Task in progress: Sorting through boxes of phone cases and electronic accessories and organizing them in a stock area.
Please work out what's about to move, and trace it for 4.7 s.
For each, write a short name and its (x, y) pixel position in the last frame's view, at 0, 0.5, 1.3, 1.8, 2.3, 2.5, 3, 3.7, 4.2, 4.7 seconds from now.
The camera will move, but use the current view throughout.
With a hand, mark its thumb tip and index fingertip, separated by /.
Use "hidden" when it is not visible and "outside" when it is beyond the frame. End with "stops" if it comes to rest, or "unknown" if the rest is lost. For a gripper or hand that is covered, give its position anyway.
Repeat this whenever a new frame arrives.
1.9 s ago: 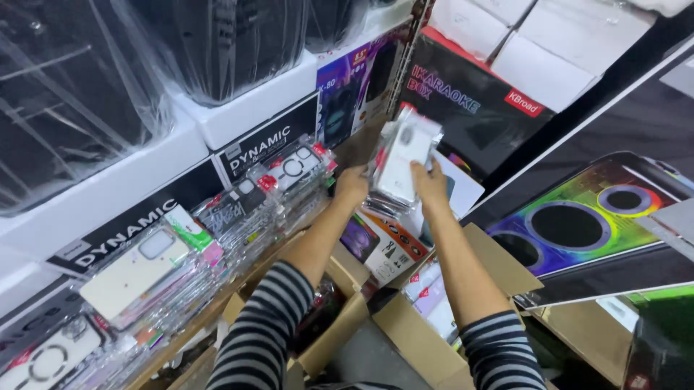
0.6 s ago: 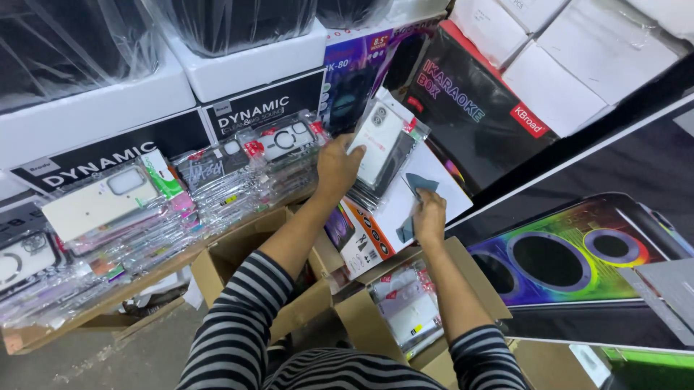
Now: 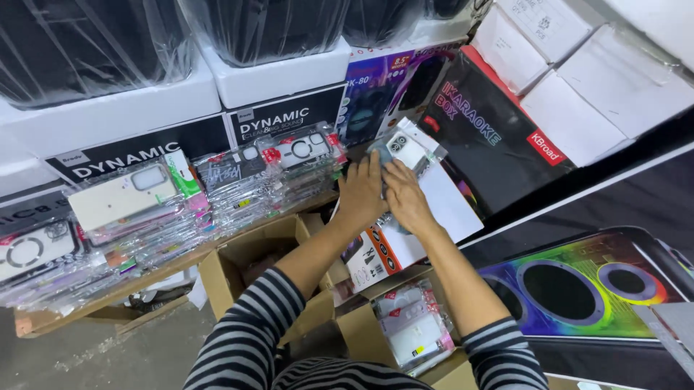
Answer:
grey-blue cleaning cloth: (384, 168) (362, 143) (366, 134) (415, 178) (452, 189) (457, 172) (397, 147) (421, 211) (410, 218) (410, 218)
packaged plain white phone case: (403, 157) (403, 157) (403, 157) (397, 163) (406, 143) (410, 144) (402, 169) (417, 160) (476, 191) (447, 199)
left hand: (389, 196)/(374, 153) (389, 204)/(371, 149) (393, 207)/(372, 165) (395, 203)/(375, 162) (402, 177)/(381, 146) (403, 143)/(395, 153) (391, 165)/(407, 177) (401, 165)/(409, 179) (477, 247)/(458, 204) (437, 252)/(440, 236)
right hand: (390, 189)/(378, 171) (384, 182)/(370, 167) (391, 163)/(378, 139) (433, 159)/(427, 151) (464, 188)/(459, 181) (470, 176)/(468, 162) (402, 165)/(404, 142) (431, 202)/(433, 193) (477, 213)/(478, 200) (448, 223)/(451, 210)

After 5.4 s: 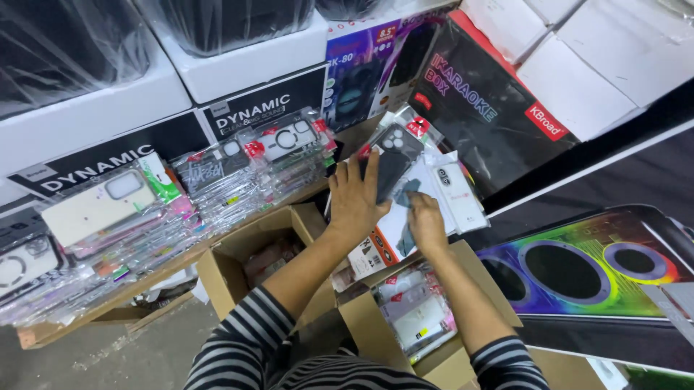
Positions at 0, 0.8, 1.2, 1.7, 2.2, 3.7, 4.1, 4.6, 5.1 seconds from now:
grey-blue cleaning cloth: (407, 211) (400, 157) (399, 153) (443, 196) (448, 170) (403, 209) stops
black phone case with red tag: (388, 158) (388, 158) (388, 158) (387, 164) (390, 161) (428, 162) (465, 187) (433, 189) (438, 185)
left hand: (386, 200)/(373, 148) (391, 204)/(366, 153) (391, 203)/(376, 161) (396, 193)/(377, 157) (378, 136)/(398, 161) (415, 194)/(418, 161) (460, 249)/(458, 203) (430, 240)/(434, 204) (433, 229)/(442, 194)
right hand: (410, 212)/(406, 198) (398, 152)/(394, 129) (407, 136)/(403, 124) (457, 163)/(452, 156) (472, 154)/(468, 138) (468, 180)/(449, 164) (486, 195)/(492, 177) (453, 194)/(451, 182) (456, 192)/(454, 182)

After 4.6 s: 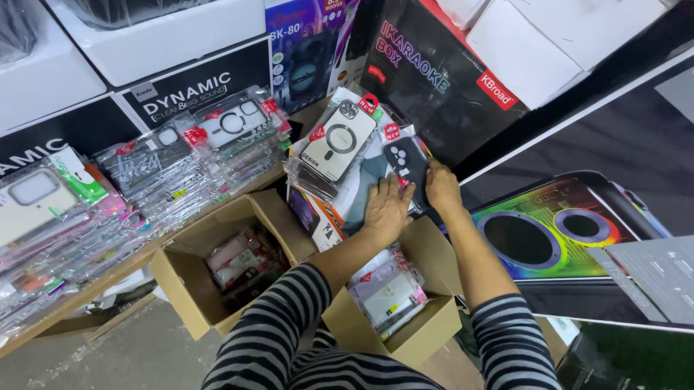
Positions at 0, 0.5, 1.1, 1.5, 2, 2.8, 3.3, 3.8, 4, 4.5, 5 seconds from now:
grey-blue cleaning cloth: (367, 184) (367, 184) (367, 184) (381, 190) (334, 168) (384, 111) (419, 139) (333, 125) (387, 111) (387, 182) (385, 180)
white phone case with black ring: (339, 138) (339, 138) (339, 138) (339, 138) (339, 138) (349, 141) (364, 131) (337, 155) (349, 148) (358, 129) (444, 156)
left hand: (409, 219)/(411, 183) (411, 208)/(418, 172) (411, 214)/(415, 175) (361, 177)/(343, 127) (351, 176)/(332, 126) (367, 181)/(351, 143) (352, 127)/(359, 135) (324, 133)/(331, 143) (339, 152)/(336, 153) (345, 143)/(341, 140) (431, 213)/(437, 178)
right hand: (429, 170)/(428, 159) (432, 169)/(430, 159) (433, 170)/(430, 159) (374, 204)/(373, 187) (352, 173)/(339, 162) (390, 131)/(381, 113) (440, 145)/(440, 128) (344, 157)/(332, 132) (388, 134)/(383, 112) (384, 194)/(382, 185) (461, 171)/(463, 156)

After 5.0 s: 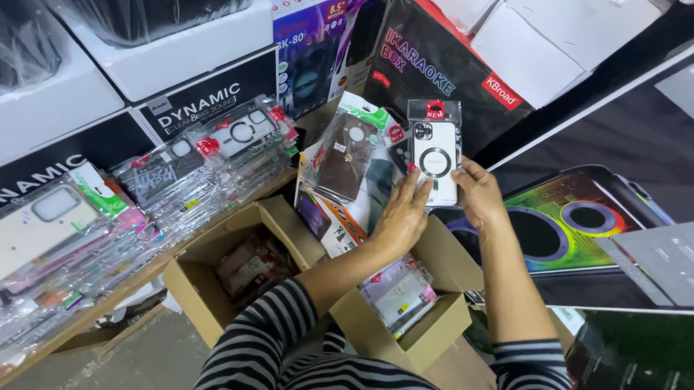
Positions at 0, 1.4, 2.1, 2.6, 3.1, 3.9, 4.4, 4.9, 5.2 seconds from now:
grey-blue cleaning cloth: (378, 184) (380, 185) (350, 121) (347, 127) (395, 114) (345, 155) (330, 190) stops
white phone case with black ring: (435, 158) (393, 159) (393, 159) (393, 159) (393, 159) (393, 159) (393, 159) (393, 159) hidden
brown phone case with green header: (347, 152) (347, 152) (347, 152) (327, 148) (337, 137) (325, 148) (364, 130) (418, 153) (403, 160)
left hand: (424, 214)/(429, 180) (348, 187)/(332, 134) (351, 191)/(332, 144) (348, 190)/(329, 141) (338, 135)/(341, 140) (314, 151)/(312, 156) (365, 171)/(368, 147) (418, 206)/(412, 179) (419, 210)/(410, 182)
right hand: (452, 172)/(453, 157) (394, 182)/(385, 169) (374, 120)/(366, 107) (374, 141)/(361, 120) (431, 128)/(428, 106) (380, 142)/(375, 130) (429, 157)/(410, 145) (444, 161)/(442, 143) (433, 172)/(424, 155)

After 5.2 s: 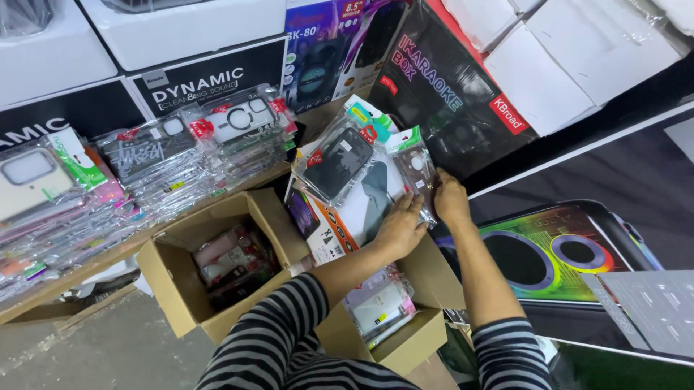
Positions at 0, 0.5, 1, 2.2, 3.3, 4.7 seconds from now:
grey-blue cleaning cloth: (375, 195) (382, 204) (318, 158) (358, 137) (378, 224) hidden
black phone case in clear bag: (338, 159) (338, 159) (338, 159) (338, 149) (394, 157) (422, 181)
left hand: (427, 225)/(421, 196) (366, 191)/(355, 138) (350, 193)/(332, 137) (341, 125)/(346, 145) (378, 194)/(389, 160) (392, 195)/(398, 173)
right hand: (443, 188)/(436, 170) (376, 206)/(380, 185) (350, 190)/(335, 174) (398, 154)/(387, 144) (437, 174)/(417, 164) (393, 198)/(387, 184)

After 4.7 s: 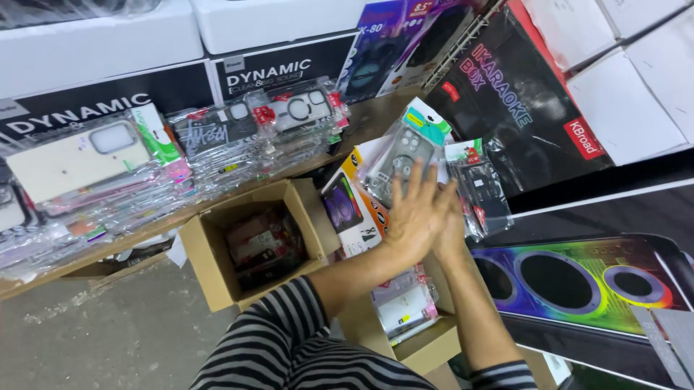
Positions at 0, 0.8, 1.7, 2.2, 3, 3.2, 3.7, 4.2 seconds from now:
grey-blue cleaning cloth: hidden (374, 144) (440, 188) (368, 150) (433, 191) (487, 227) stops
grey phone case with teal header: (406, 157) (406, 157) (408, 146) (406, 156) (407, 147) (460, 151) (492, 178) (480, 177)
left hand: (443, 202)/(452, 180) (395, 199)/(384, 140) (402, 190)/(390, 149) (357, 124)/(391, 155) (395, 157)/(387, 164) (429, 203)/(440, 162) (467, 233)/(461, 197) (469, 225)/(465, 192)
right hand: (435, 204)/(431, 189) (396, 178)/(382, 154) (451, 189)/(444, 176) (383, 181)/(375, 151) (433, 198)/(431, 186) (491, 183)/(471, 167) (513, 195)/(511, 177) (504, 193)/(498, 170)

